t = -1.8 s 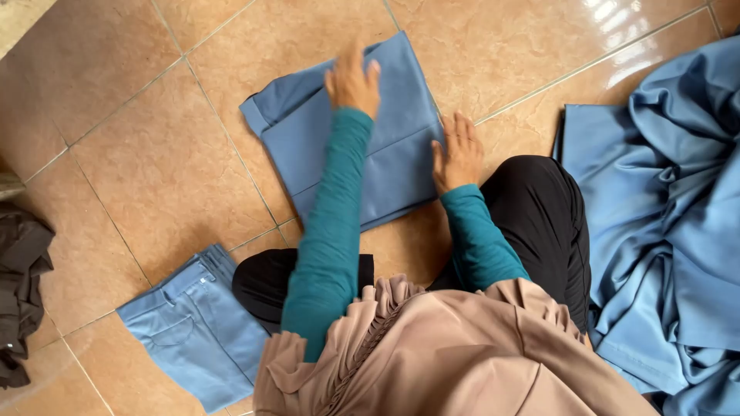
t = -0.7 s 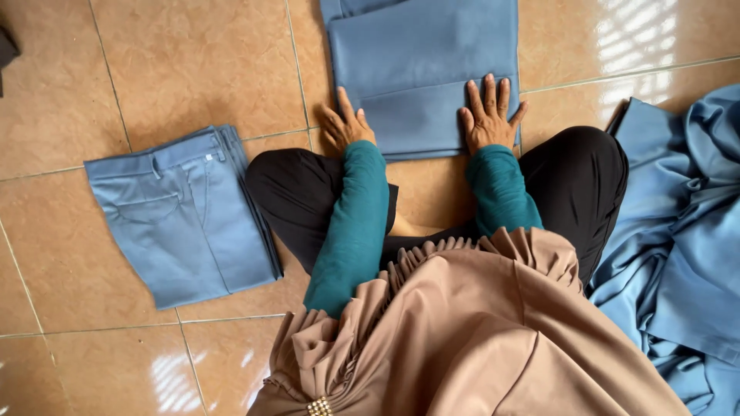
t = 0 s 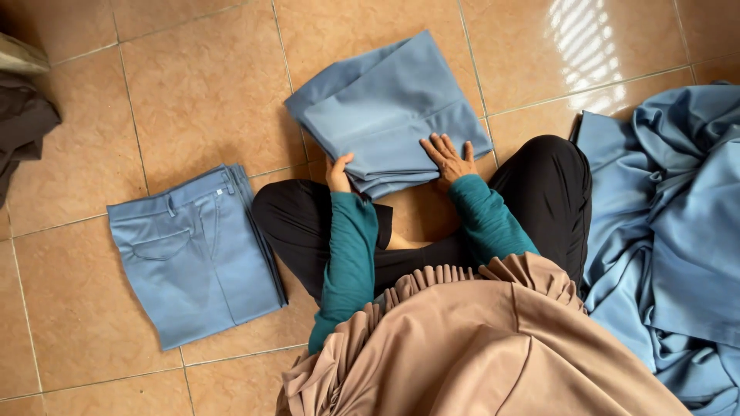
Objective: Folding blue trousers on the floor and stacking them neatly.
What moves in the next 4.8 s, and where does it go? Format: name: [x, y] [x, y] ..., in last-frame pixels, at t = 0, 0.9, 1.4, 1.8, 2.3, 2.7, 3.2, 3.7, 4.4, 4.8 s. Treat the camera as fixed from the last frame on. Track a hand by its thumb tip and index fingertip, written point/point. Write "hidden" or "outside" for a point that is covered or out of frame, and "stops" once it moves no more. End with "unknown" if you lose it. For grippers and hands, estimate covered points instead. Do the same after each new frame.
blue trousers: [387, 113] [391, 111] [394, 116] [409, 111] [406, 114] [397, 106] [399, 109] [410, 116] [397, 122] [248, 182]
left hand: [351, 151]/[330, 144] [370, 162]/[373, 146] [339, 147]/[326, 147] [348, 134]/[340, 138] [347, 139]/[342, 144] [394, 144]/[378, 122] [375, 147]/[357, 131] [367, 152]/[343, 158] [351, 133]/[350, 138] [182, 195]/[182, 191]
right hand: [440, 175]/[420, 140] [455, 141]/[466, 124] [463, 170]/[463, 161] [440, 157]/[437, 151] [377, 196]/[386, 198] [404, 142]/[408, 117] [445, 128]/[456, 107] [477, 132]/[491, 117] [440, 122]/[445, 113] [265, 170]/[266, 151]

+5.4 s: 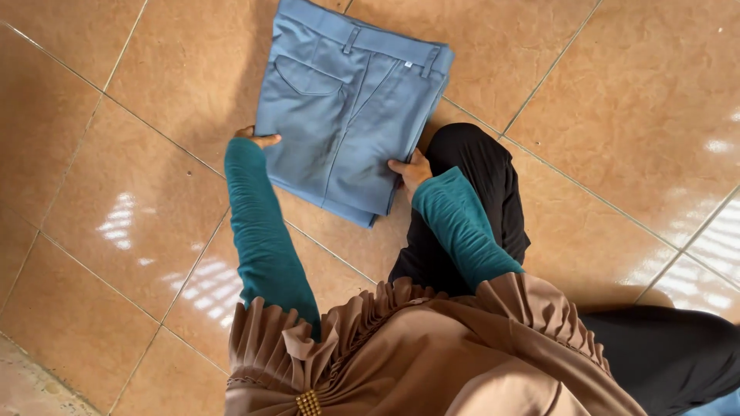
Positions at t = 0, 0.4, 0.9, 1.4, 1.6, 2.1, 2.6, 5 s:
blue trousers: [345, 110] [337, 116] [335, 112] [350, 113] [349, 114] [448, 105] stops
left hand: [281, 138]/[264, 131] [264, 137]/[240, 125] [367, 99]/[354, 79] [401, 113]/[385, 91] [405, 105]/[387, 86] [497, 93]/[492, 65] [655, 178]/[662, 151] outside
right hand: [385, 164]/[401, 146] [367, 184]/[386, 169] [416, 94]/[426, 62] [409, 109]/[422, 76] [416, 103]/[428, 72] [518, 102]/[538, 83] [690, 202]/[731, 201] outside

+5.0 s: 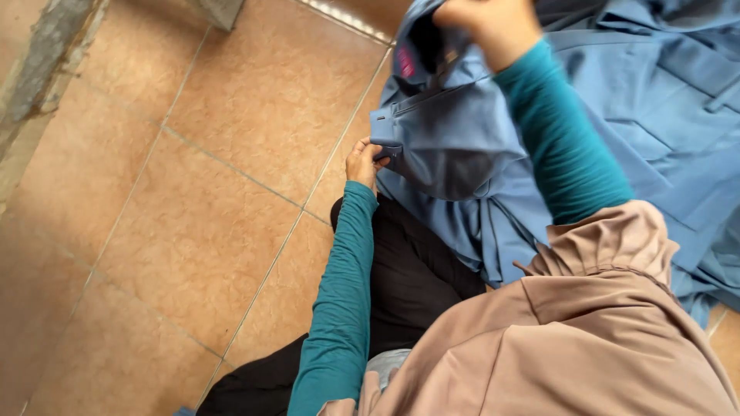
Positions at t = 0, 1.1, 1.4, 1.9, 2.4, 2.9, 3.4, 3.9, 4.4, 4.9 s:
blue trousers: [497, 139] [429, 107] [366, 119] [366, 117] [359, 111] [311, 129] [249, 158] [261, 214] [254, 236] [202, 309]
left hand: [378, 148]/[377, 139] [281, 173]/[284, 176] [223, 195]/[238, 195] [261, 173]/[247, 203] [248, 200]/[236, 201] [206, 203]/[199, 210] [131, 243]/[139, 235] [212, 325]/[235, 324] [235, 281]/[253, 282] [190, 369]/[193, 387]

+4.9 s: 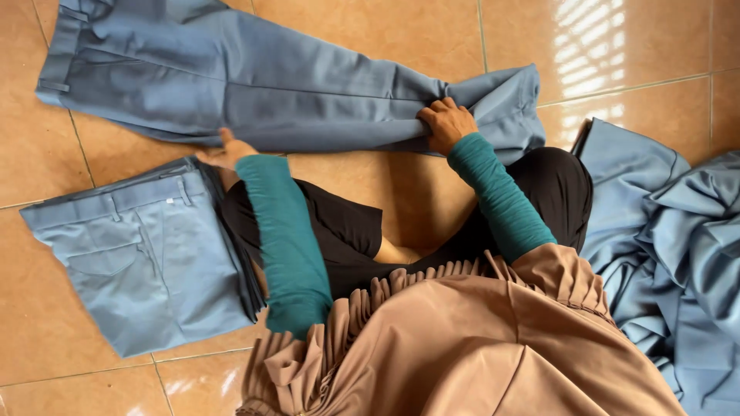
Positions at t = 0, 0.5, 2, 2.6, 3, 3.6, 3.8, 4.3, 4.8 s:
blue trousers: [295, 90] [295, 81] [295, 73] [289, 75] [297, 84] [308, 69] [296, 77] [298, 74] [303, 78]
left hand: [217, 125]/[202, 142] [356, 124]/[360, 118] [325, 136]/[326, 128] [363, 141]/[365, 137] [361, 119]/[374, 120] [264, 77]/[265, 71] [298, 119]/[289, 119] [316, 127]/[304, 127] [320, 138]/[277, 128]
right hand: [427, 136]/[423, 119] [440, 134]/[433, 119] [483, 120]/[506, 110] [501, 105]/[510, 99] [526, 107]/[535, 75] [517, 93]/[530, 56] [494, 112]/[501, 93] [506, 111]/[511, 99] [502, 117]/[528, 100]

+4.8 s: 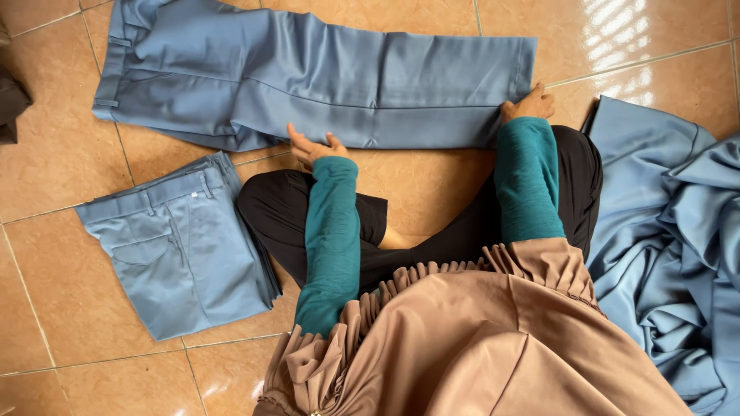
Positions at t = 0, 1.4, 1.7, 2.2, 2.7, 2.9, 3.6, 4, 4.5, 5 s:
blue trousers: [312, 83] [389, 97] [385, 99] [380, 104] [384, 103] [378, 108] [379, 108] [401, 106] [403, 101] [348, 101]
left hand: [330, 138]/[289, 130] [391, 163]/[393, 155] [385, 152]/[384, 150] [411, 173]/[406, 160] [445, 163]/[444, 166] [442, 176]/[440, 173] [294, 153]/[283, 141] [343, 148]/[320, 129] [484, 164]/[492, 153] [372, 126]/[352, 127]
right hand: [510, 108]/[535, 89] [612, 71]/[603, 52] [600, 73]/[596, 53] [596, 70]/[590, 50] [595, 71]/[593, 52] [594, 70]/[588, 55] [602, 72]/[590, 60] [641, 74]/[629, 51] [582, 74]/[587, 50] [425, 124]/[426, 97]

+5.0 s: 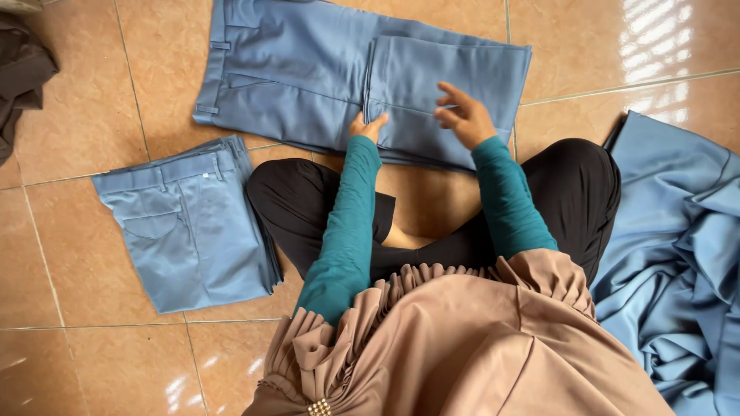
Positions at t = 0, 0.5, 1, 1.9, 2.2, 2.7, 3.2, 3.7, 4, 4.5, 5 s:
blue trousers: [364, 83] [356, 85] [390, 87] [396, 81] [392, 79] [396, 74] [357, 97] [413, 65] stops
left hand: [386, 110]/[366, 110] [367, 129]/[358, 108] [404, 141]/[404, 119] [387, 122]/[377, 132] [343, 101]/[333, 104] [338, 106]/[320, 113] [334, 100]/[300, 101] [403, 59]/[394, 37] [356, 118]/[336, 111] [355, 121]/[344, 125] [347, 116]/[340, 120]
right hand: [438, 110]/[441, 83] [499, 111]/[515, 102] [538, 102]/[550, 94] [431, 138]/[427, 128] [415, 149]/[419, 130] [397, 174]/[413, 132] [408, 178]/[400, 148] [471, 149]/[481, 122] [477, 125]/[489, 117] [479, 123]/[495, 115] [463, 126]/[468, 117]

